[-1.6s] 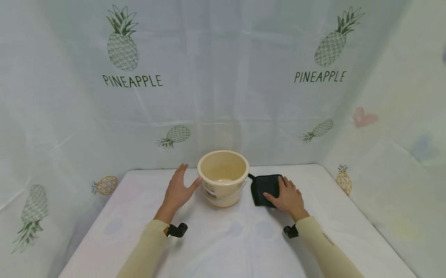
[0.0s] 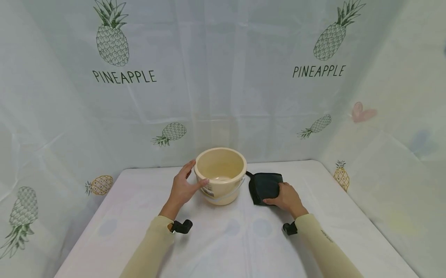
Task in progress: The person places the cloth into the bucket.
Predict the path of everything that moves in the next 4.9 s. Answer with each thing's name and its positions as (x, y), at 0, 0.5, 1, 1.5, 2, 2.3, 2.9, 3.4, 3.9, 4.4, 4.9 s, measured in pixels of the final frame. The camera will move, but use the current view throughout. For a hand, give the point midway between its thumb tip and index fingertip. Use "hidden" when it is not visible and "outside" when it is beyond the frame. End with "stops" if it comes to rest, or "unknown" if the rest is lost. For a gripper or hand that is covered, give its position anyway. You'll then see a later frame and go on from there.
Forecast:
dark gray and yellow cloth: (266, 188) (266, 188) (264, 188) (266, 187) (270, 179) (271, 172) (274, 154) (278, 145) (278, 145) (266, 145) (245, 145)
right hand: (274, 195) (274, 196) (274, 195) (277, 193) (281, 185) (282, 178) (288, 162) (292, 153) (291, 153) (280, 152) (256, 151)

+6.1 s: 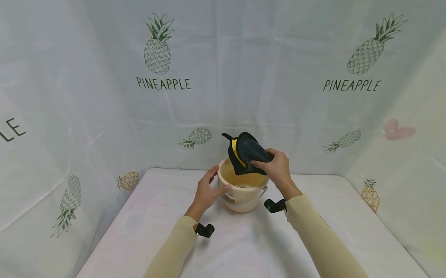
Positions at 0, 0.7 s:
dark gray and yellow cloth: (247, 154) (242, 181)

